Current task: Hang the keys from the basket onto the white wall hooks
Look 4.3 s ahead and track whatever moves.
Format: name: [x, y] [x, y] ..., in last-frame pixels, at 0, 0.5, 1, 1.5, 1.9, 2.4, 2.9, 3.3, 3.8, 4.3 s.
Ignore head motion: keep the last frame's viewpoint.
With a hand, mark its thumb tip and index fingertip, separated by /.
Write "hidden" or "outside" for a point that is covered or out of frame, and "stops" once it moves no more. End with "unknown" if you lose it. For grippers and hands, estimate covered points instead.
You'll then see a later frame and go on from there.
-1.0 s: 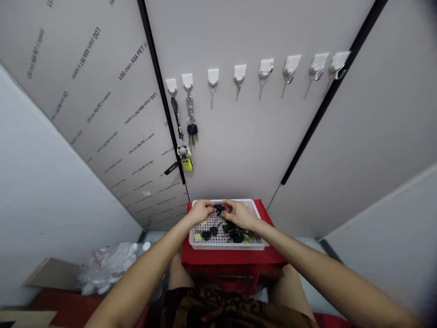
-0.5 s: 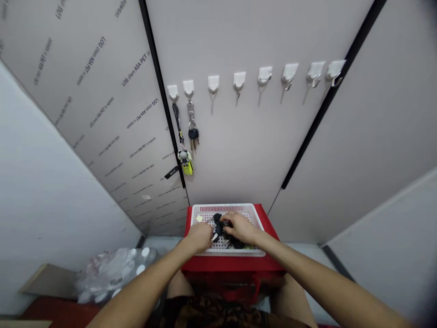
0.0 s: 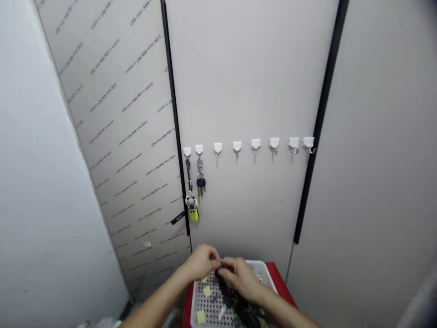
small black-headed key bunch: [220, 277] [219, 155] [218, 165] stops
large black-headed key bunch: hidden [223, 281] [223, 281] [231, 296] [226, 297] [224, 272] [233, 212] [240, 166] [238, 166] [236, 169]
left hand: [217, 260]/[220, 263] [215, 149]/[216, 148] [212, 167]/[214, 162] [226, 290]/[229, 277] [222, 280]/[226, 283] [225, 261]/[226, 262] [233, 205]/[234, 202] [238, 156]/[237, 155] [232, 163]/[236, 159] [233, 253]/[236, 249]
right hand: [220, 268]/[216, 271] [220, 150]/[220, 154] [224, 172]/[221, 173] [242, 298]/[239, 290] [233, 292]/[230, 290] [228, 265]/[226, 268] [237, 207]/[236, 210] [243, 158]/[241, 164] [240, 155]/[238, 160] [249, 251]/[245, 252]

